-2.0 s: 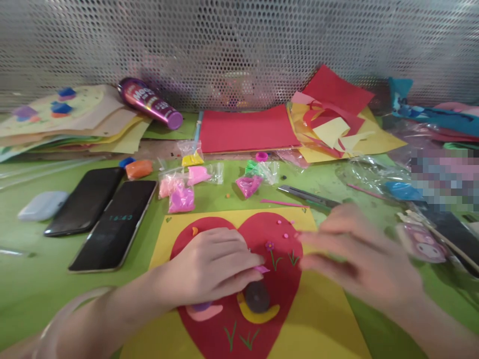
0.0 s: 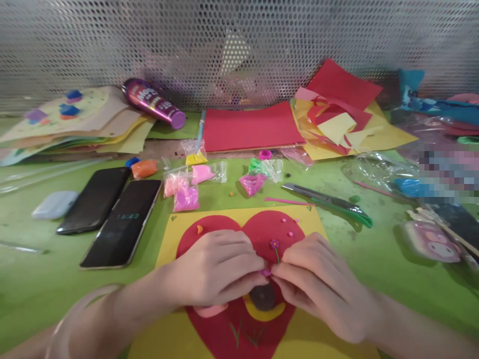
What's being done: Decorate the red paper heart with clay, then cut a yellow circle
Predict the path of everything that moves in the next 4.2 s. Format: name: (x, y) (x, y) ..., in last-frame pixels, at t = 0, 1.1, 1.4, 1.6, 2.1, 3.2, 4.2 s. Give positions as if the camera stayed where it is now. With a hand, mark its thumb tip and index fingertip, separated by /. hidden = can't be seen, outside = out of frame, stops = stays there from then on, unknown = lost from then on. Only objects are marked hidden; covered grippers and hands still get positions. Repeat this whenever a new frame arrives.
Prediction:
right hand: (286, 276)/(275, 271) (284, 277)/(275, 272) (284, 283)/(277, 277) (289, 279)/(275, 276) (291, 282)/(282, 276) (315, 225)/(312, 227) (305, 290)/(294, 274)

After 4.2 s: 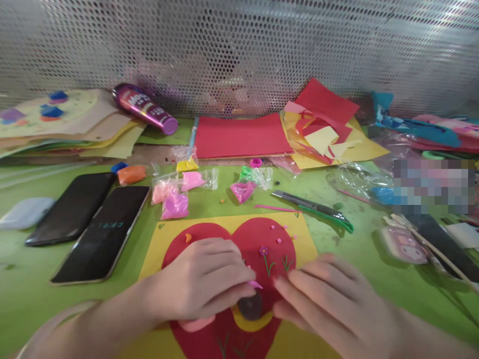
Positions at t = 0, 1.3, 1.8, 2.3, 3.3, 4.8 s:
small piece of bright pink clay: (255, 285) (248, 274) (249, 277) (252, 285) (250, 287) (251, 280)
right hand: (290, 295)/(280, 280) (283, 305)/(256, 283) (282, 304)/(254, 285) (282, 296)/(258, 289) (286, 308)/(257, 291) (268, 288)/(255, 276)

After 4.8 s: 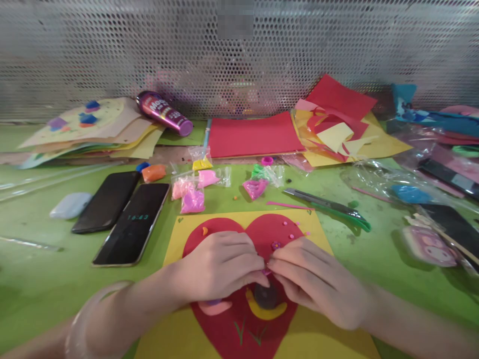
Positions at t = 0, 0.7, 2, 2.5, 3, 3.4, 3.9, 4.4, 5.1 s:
small piece of bright pink clay: (266, 271) (269, 272) (265, 263) (265, 263) (265, 264) (266, 263) (265, 258) (263, 255) (263, 249)
left hand: (266, 274)/(261, 271) (269, 274)/(266, 268) (258, 263)/(272, 255) (257, 264)/(271, 256) (258, 265)/(272, 256) (263, 267)/(271, 257) (267, 268)/(267, 257) (265, 262)/(266, 255) (260, 253)/(264, 259)
right hand: (283, 280)/(270, 267) (328, 230)/(315, 232) (312, 236)/(309, 240) (307, 241)/(301, 240) (332, 217)/(319, 217) (295, 222)/(285, 221) (288, 247)/(281, 249) (280, 257)/(269, 251) (276, 257)/(266, 248)

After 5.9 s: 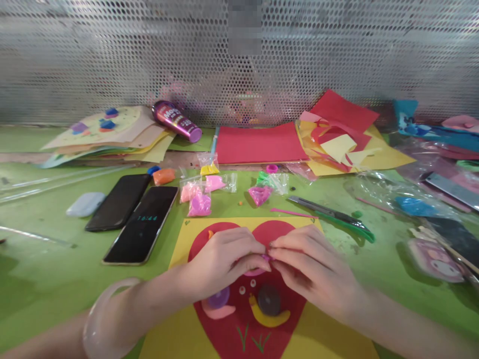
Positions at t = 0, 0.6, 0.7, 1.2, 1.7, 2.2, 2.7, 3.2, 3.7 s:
small piece of bright pink clay: (266, 257) (268, 259) (267, 259) (270, 264) stops
left hand: (265, 258)/(265, 264) (265, 261)/(267, 264) (265, 261)/(266, 265) (266, 265)/(267, 268) (267, 265)/(269, 267) (268, 268)/(269, 270) (268, 267)/(267, 269) (268, 266)/(267, 272) (269, 270)/(268, 273)
right hand: (280, 259)/(271, 256) (282, 264)/(273, 259) (282, 264)/(271, 257) (284, 267)/(276, 266) (281, 271)/(277, 268) (282, 270)/(278, 267) (283, 270)/(274, 266) (280, 274)/(271, 260) (283, 271)/(276, 268)

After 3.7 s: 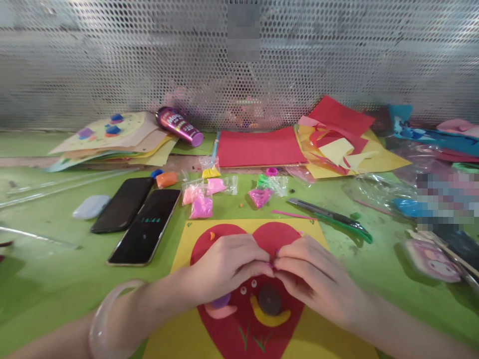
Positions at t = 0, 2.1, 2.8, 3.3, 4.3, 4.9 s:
small piece of bright pink clay: (272, 263) (273, 269) (265, 249) (265, 250) (264, 243) (264, 244)
left hand: (269, 270)/(268, 272) (269, 268)/(268, 274) (259, 248)/(267, 249) (260, 249)/(267, 250) (260, 247)/(269, 240) (260, 247)/(269, 244)
right hand: (282, 270)/(276, 267) (285, 274)/(282, 267) (298, 226)/(292, 227) (290, 231)/(292, 235) (293, 228)/(279, 230) (290, 231)/(291, 236)

